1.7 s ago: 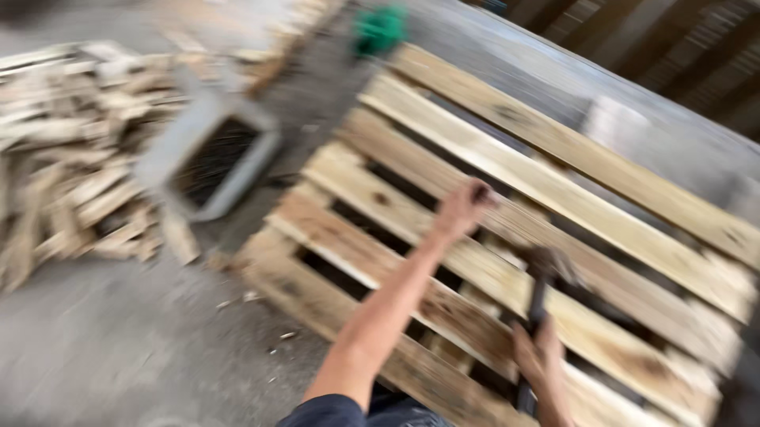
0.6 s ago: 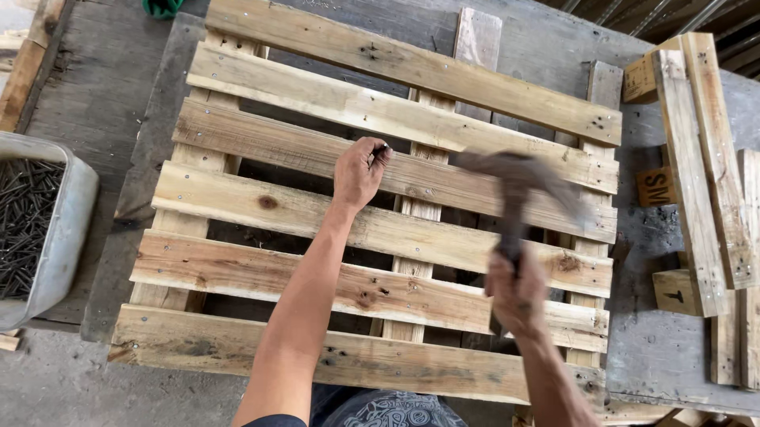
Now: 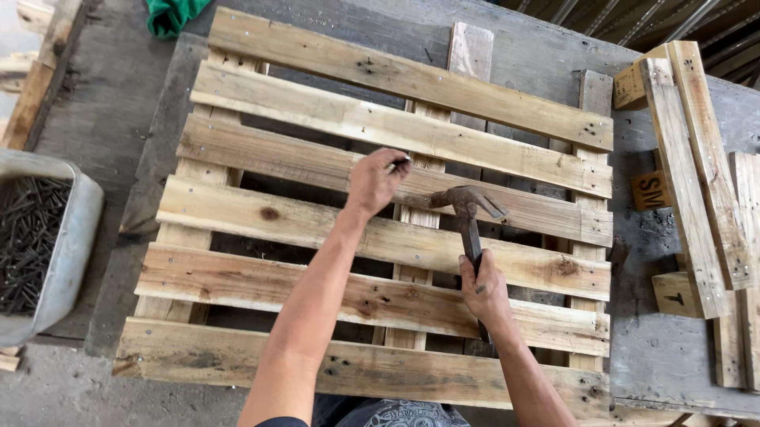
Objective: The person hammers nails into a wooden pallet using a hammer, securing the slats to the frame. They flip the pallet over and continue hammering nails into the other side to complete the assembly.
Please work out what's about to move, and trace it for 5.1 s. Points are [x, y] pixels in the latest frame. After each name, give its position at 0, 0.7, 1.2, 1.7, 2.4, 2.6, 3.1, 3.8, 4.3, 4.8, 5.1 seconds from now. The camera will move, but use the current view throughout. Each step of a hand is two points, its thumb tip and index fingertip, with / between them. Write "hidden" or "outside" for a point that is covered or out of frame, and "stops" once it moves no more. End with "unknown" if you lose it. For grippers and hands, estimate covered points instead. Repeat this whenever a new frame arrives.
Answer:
claw hammer: [468, 228] [546, 199] [589, 191] [545, 192] [677, 292] [458, 216] [454, 218] [458, 219] [458, 216] [453, 217] [451, 221]
small bunch of nails: [397, 164] [422, 175] [400, 162] [373, 141] [367, 137] [370, 140] [367, 141] [368, 144] [376, 158] [418, 129] [422, 141]
left hand: [409, 164]/[410, 158] [427, 175]/[432, 173] [418, 165]/[417, 143] [380, 139]/[379, 132] [371, 136]/[374, 135] [373, 140]/[374, 137] [370, 144]/[372, 140] [371, 143]/[373, 139] [370, 136]/[374, 134] [429, 133]/[430, 129] [430, 141]/[432, 138]
right hand: [463, 256]/[476, 262] [518, 236]/[515, 233] [555, 244]/[548, 238] [522, 225]/[518, 232] [651, 274]/[623, 264] [452, 234]/[465, 242] [448, 240]/[465, 243] [452, 246]/[469, 254] [458, 251]/[470, 259] [447, 249]/[461, 259] [443, 251]/[454, 266]

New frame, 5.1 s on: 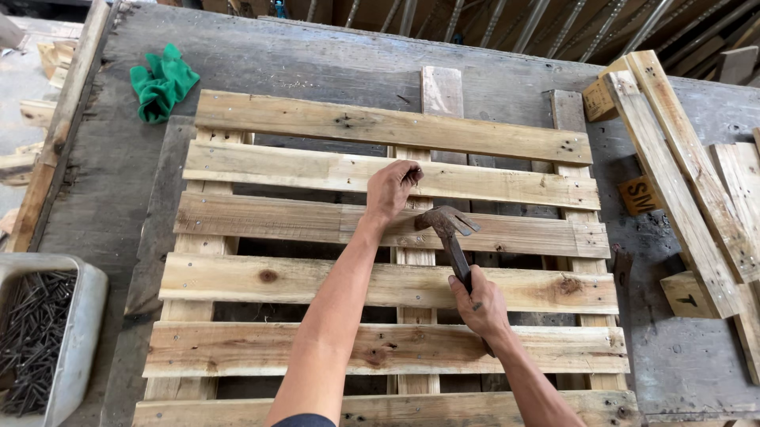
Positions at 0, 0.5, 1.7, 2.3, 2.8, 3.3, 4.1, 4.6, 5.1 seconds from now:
claw hammer: [452, 247] [478, 187] [457, 207] [460, 212] [454, 220] [452, 212] [450, 222] stops
small bunch of nails: [412, 174] [411, 180] [363, 147] [359, 145] [358, 143] [361, 145] hidden hidden [374, 172]
left hand: [420, 174]/[421, 170] [418, 179]/[421, 177] [366, 142]/[364, 130] [363, 144]/[360, 134] [363, 147]/[362, 141] [364, 147]/[362, 142] [381, 169]/[381, 150] [357, 190]/[360, 182] [375, 173]/[373, 175]
right hand: [450, 278]/[463, 291] [473, 215]/[480, 219] [459, 238]/[475, 242] [455, 241]/[466, 245] [459, 236]/[472, 238] [470, 231]/[479, 231] [448, 253]/[462, 259] stops

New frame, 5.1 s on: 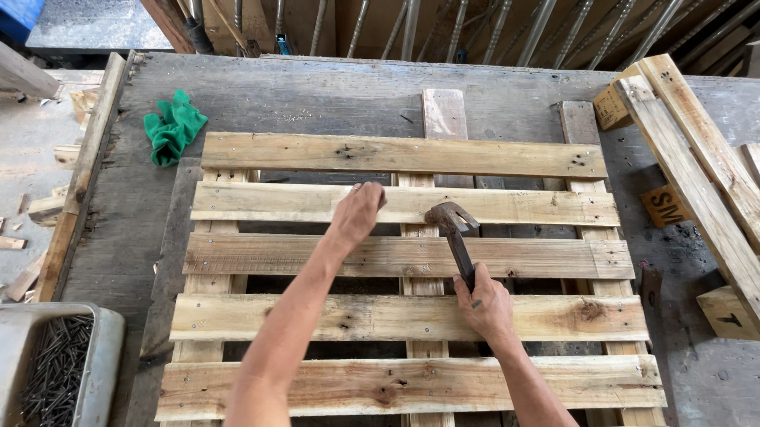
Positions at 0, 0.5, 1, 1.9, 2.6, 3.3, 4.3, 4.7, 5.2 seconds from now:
claw hammer: [456, 243] [457, 246] [503, 194] [489, 202] [642, 127] [459, 223] [474, 217] [470, 218] [464, 223]
small bunch of nails: [380, 197] [412, 189] [412, 189] hidden hidden hidden hidden hidden hidden
small bunch of nails: hidden hidden hidden hidden hidden hidden [57, 362] [15, 382] [27, 333]
left hand: [381, 198]/[379, 200] [419, 188]/[422, 177] [420, 189]/[415, 163] [358, 202]/[339, 177] [361, 205]/[340, 179] [352, 201]/[344, 177] [75, 354]/[62, 355] [16, 362]/[20, 362] outside/[15, 315]
right hand: [456, 275]/[473, 286] [457, 276]/[475, 286] [484, 230]/[493, 238] [492, 229]/[502, 240] [565, 166]/[559, 176] [459, 247]/[474, 240] [467, 246]/[486, 257] [463, 248]/[483, 261] [457, 254]/[475, 262]

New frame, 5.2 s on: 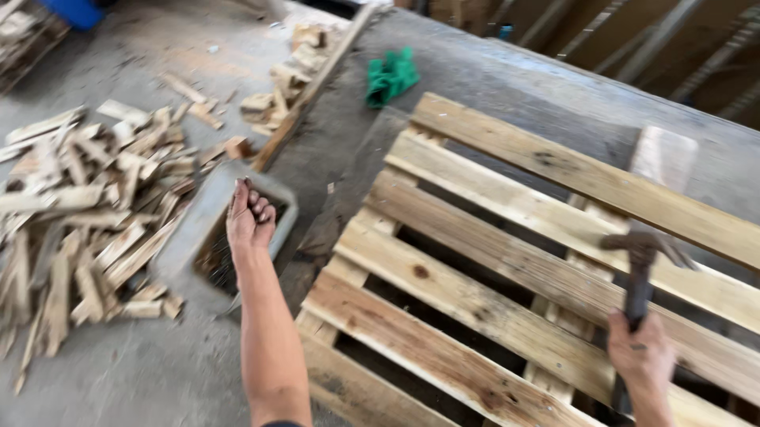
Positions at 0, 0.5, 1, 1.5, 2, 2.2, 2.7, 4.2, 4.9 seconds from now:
claw hammer: [638, 285] [621, 287] [622, 287] [678, 278] [694, 225] outside outside [659, 239] [664, 238]
small bunch of nails: [251, 199] [547, 207] [592, 172] [607, 187] [608, 188] [564, 175] hidden hidden hidden
left hand: [238, 181]/[250, 183] [555, 189]/[571, 184] [607, 176]/[613, 172] [620, 196]/[613, 195] [617, 191]/[619, 176] [565, 178]/[574, 153] [552, 191]/[558, 173] [551, 193]/[556, 183] [557, 188]/[561, 182]
right hand: [612, 312]/[629, 331] [601, 314]/[616, 330] [600, 314]/[612, 336] [651, 301]/[645, 317] [670, 252]/[668, 268] outside outside [637, 259]/[655, 270] [638, 272]/[653, 285]

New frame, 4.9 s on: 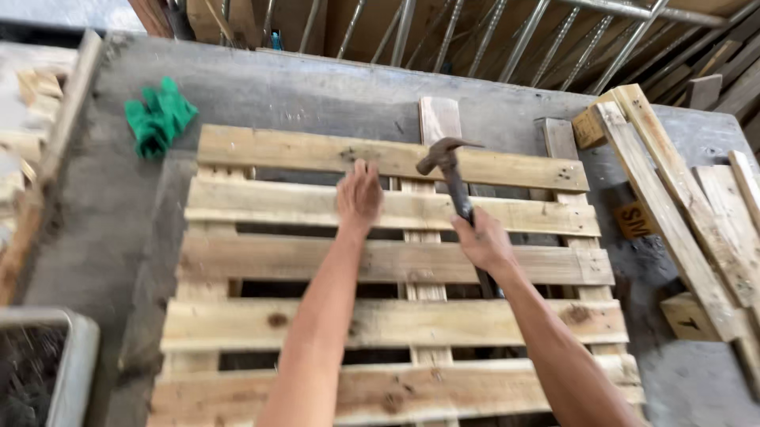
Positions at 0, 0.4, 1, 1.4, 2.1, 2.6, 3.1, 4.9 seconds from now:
claw hammer: [456, 187] [449, 191] [503, 168] [457, 216] [570, 390] [576, 361] [627, 299] [613, 185]
small bunch of nails: hidden hidden [358, 164] [330, 169] [473, 238] [529, 167] [526, 166] hidden
left hand: [370, 175]/[370, 169] [370, 180]/[371, 172] [360, 160]/[354, 150] [329, 163]/[318, 145] [485, 238]/[484, 231] [542, 165]/[533, 161] [539, 166]/[531, 160] [477, 195]/[475, 172]
right hand: [451, 221]/[465, 227] [446, 214]/[461, 219] [473, 206]/[481, 216] [450, 244]/[455, 254] [556, 426]/outside [569, 397]/[569, 381] [626, 338]/[625, 345] [604, 216]/[603, 223]

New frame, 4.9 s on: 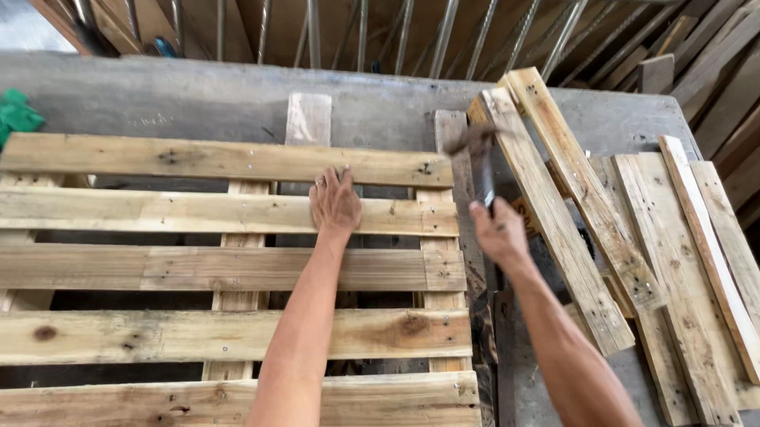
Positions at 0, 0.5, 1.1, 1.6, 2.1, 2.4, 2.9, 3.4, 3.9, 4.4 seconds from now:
claw hammer: [483, 174] [470, 188] [491, 187] [463, 195] [466, 189] [646, 111] [568, 128] [472, 176] [466, 193] [528, 314]
small bunch of nails: hidden hidden hidden hidden [327, 177] [324, 177] [325, 179] [330, 179] [339, 182] [373, 197]
left hand: [349, 191]/[346, 166] [344, 187]/[346, 162] [349, 192]/[347, 164] [346, 197]/[346, 174] [338, 184]/[327, 167] [329, 181]/[323, 171] [329, 180]/[325, 172] [337, 179]/[328, 166] [342, 182]/[338, 174] [386, 201]/[383, 196]
right hand: [475, 209]/[479, 218] [463, 214]/[479, 225] [481, 208]/[496, 214] [457, 216]/[471, 217] [468, 210]/[486, 215] [584, 156]/[568, 167] [541, 173]/[536, 185] [475, 212]/[487, 224] [462, 228]/[479, 235] [509, 337]/[503, 347]

